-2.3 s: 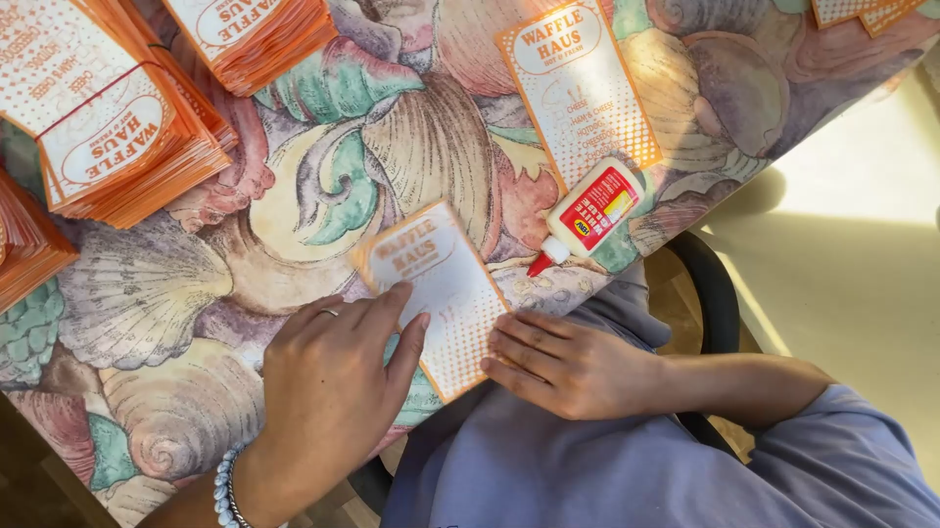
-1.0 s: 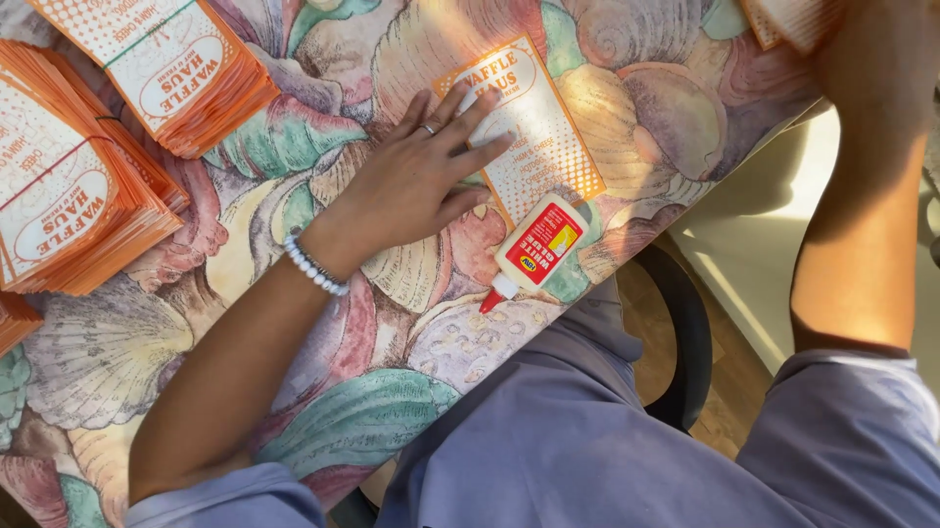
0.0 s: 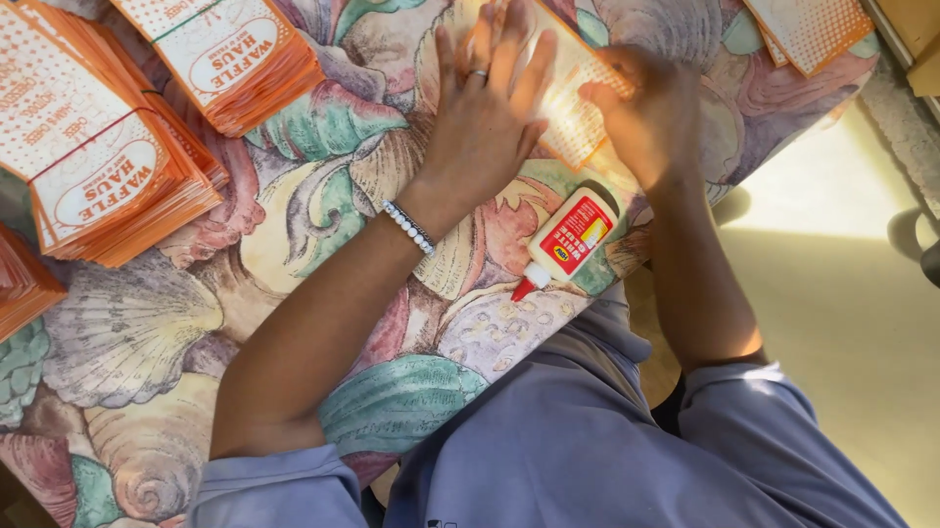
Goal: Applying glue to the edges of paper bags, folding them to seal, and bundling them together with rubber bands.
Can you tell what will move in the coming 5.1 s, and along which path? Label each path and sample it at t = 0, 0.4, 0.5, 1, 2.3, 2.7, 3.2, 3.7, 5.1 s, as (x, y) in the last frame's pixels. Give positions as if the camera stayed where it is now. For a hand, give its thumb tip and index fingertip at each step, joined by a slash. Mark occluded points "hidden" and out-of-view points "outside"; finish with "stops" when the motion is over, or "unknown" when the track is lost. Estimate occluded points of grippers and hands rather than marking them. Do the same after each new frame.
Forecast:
orange and white Waffle Haus paper bag: (555, 85) (537, 94) (543, 98) (568, 73) (541, 103) (539, 106) (539, 110) stops
white glue bottle with red nozzle: (571, 235) (571, 235) (571, 235) (571, 235) (641, 162) (653, 163) (627, 178) (632, 179) (683, 145)
left hand: (550, 119)/(553, 38) (496, 58)/(501, 76) (495, 55)/(492, 75) (485, 120)/(494, 115) (525, 190)/(561, 142) (517, 213)/(559, 145) stops
right hand: (585, 94)/(593, 62) (597, 108)/(608, 63) (619, 99)/(625, 65) (662, 58)/(684, 24) (635, 159)/(674, 139) (609, 165)/(645, 164) (591, 175)/(645, 165) (606, 174)/(633, 173) (649, 135)/(674, 149)

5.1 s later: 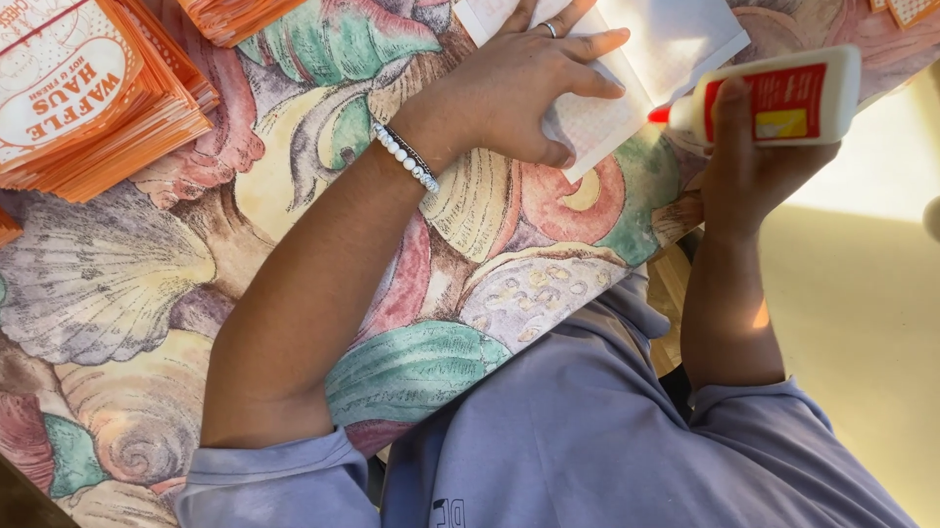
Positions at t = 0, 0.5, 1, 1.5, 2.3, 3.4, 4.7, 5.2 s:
orange and white Waffle Haus paper bag: (605, 51) (606, 46) (556, 68) (552, 55) (559, 70) (554, 76) stops
white glue bottle with red nozzle: (767, 103) (757, 110) (872, 110) (808, 161) (659, 201) (751, 124) (825, 83) (802, 96)
left hand: (558, 164)/(620, 91) (561, 163)/(619, 92) (612, 171)/(612, 95) (621, 148)/(642, 79) (554, 206)/(582, 141) stops
right hand: (726, 87)/(754, 107) (732, 89)/(755, 110) (852, 92)/(889, 116) (749, 160)/(785, 161) (598, 203)/(629, 189) (703, 126)/(734, 115) (775, 83)/(815, 102) (768, 86)/(782, 105)

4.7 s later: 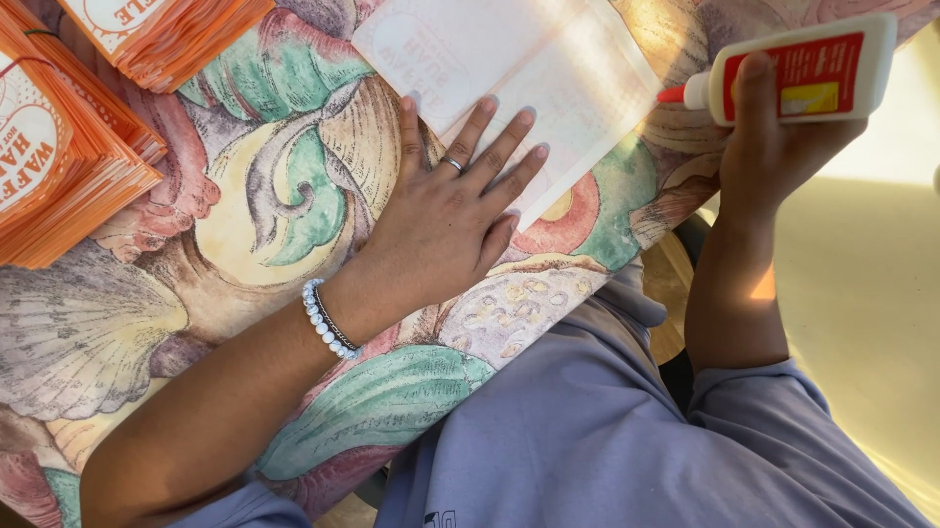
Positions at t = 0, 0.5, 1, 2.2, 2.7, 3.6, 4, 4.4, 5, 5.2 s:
orange and white Waffle Haus paper bag: (507, 85) (507, 87) (507, 83) (580, 216) (549, 228) (534, 223) (537, 233) (529, 246) (495, 244) (511, 204)
white glue bottle with red nozzle: (793, 75) (772, 89) (808, 19) (799, 48) stops
left hand: (522, 216)/(547, 147) (521, 218)/(546, 147) (514, 219)/(539, 158) (432, 120)/(465, 172) (513, 199)/(533, 213) (497, 205)/(495, 170) (484, 194)/(492, 170) (477, 204)/(483, 181) (481, 206)/(472, 193) (428, 163)/(420, 144)
right hand: (753, 63)/(796, 81) (746, 66)/(762, 86) (773, 7)/(794, 21) (613, 142)/(595, 124) (608, 157)/(631, 38) (577, 157)/outside (594, 150)/(691, 44) (612, 157)/outside (508, 152)/(562, 22) (543, 197)/(592, 75)

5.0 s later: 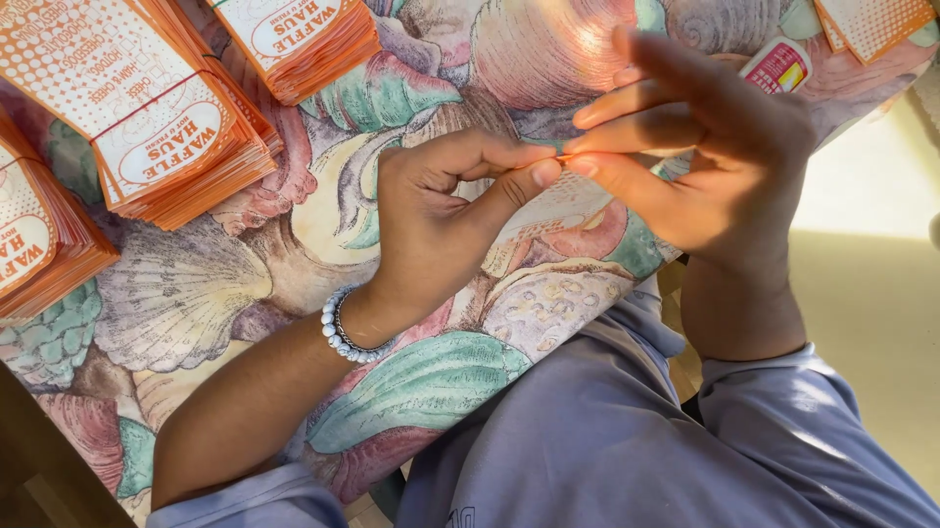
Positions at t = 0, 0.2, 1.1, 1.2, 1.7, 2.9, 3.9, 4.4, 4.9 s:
orange and white Waffle Haus paper bag: (558, 198) (574, 166) (583, 169) (586, 170) (589, 160) (585, 165) (601, 165) (590, 158) (574, 168)
left hand: (552, 166)/(545, 158) (517, 133)/(511, 121) (514, 127)/(512, 115) (510, 127)/(508, 116) (504, 122)/(501, 110) (505, 122)/(501, 113) (514, 134)/(512, 124) (514, 134)/(511, 127) (524, 141)/(523, 135)
right hand: (571, 133)/(620, 37) (588, 183)/(629, 91) (647, 143)/(715, 25) (649, 141)/(728, 18) (692, 117)/(807, 20) (694, 122)/(821, 31) (687, 123)/(805, 25) (619, 140)/(698, 37) (556, 125)/(572, 139)

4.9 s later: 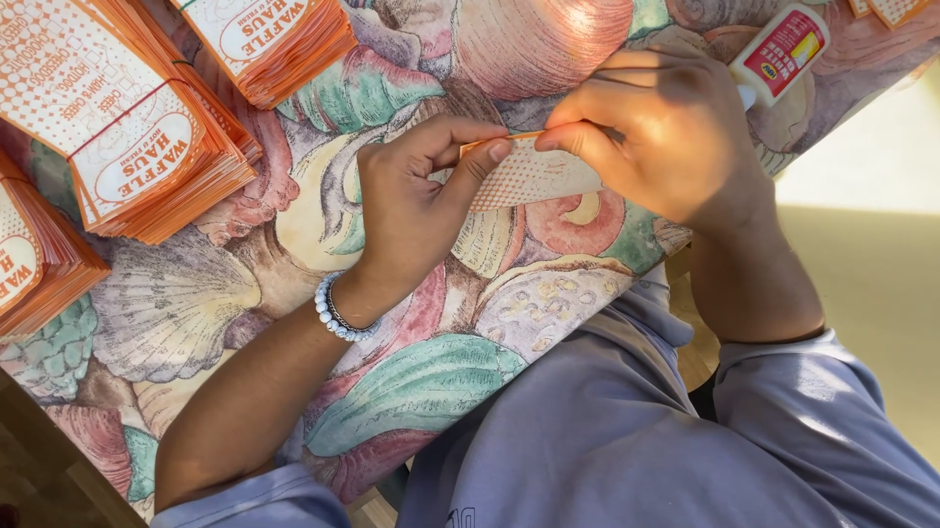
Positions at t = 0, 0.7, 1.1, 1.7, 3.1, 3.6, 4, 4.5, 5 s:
orange and white Waffle Haus paper bag: (558, 166) (550, 185) (550, 227) (542, 245) (517, 242) stops
left hand: (503, 140)/(502, 133) (566, 172)/(555, 112) (611, 173)/(597, 177) (618, 179)/(622, 186) (610, 200)/(613, 199) (604, 195)/(601, 203) (599, 192)/(604, 200) stops
right hand: (539, 120)/(556, 134) (604, 172)/(620, 75) (631, 169)/(684, 130) (626, 170)/(641, 157) (637, 171)/(636, 188) (617, 187)/(627, 173) (615, 182)/(621, 172) (639, 167)/(625, 170) (638, 162)/(626, 177)

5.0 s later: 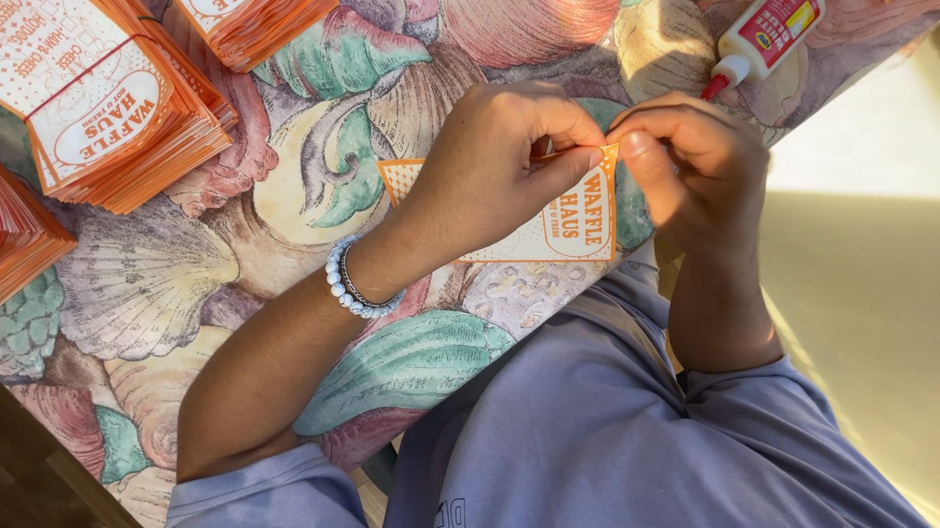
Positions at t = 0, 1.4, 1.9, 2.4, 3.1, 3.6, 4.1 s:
orange and white Waffle Haus paper bag: (507, 210) (583, 126) (550, 103) outside outside outside outside
left hand: (589, 152)/(592, 164) (530, 106)/(522, 109) (509, 68)/(499, 82) outside outside outside outside
right hand: (630, 128)/(618, 145) (719, 50)/(709, 64) (523, 94)/(551, 63) (750, 67)/outside outside outside outside

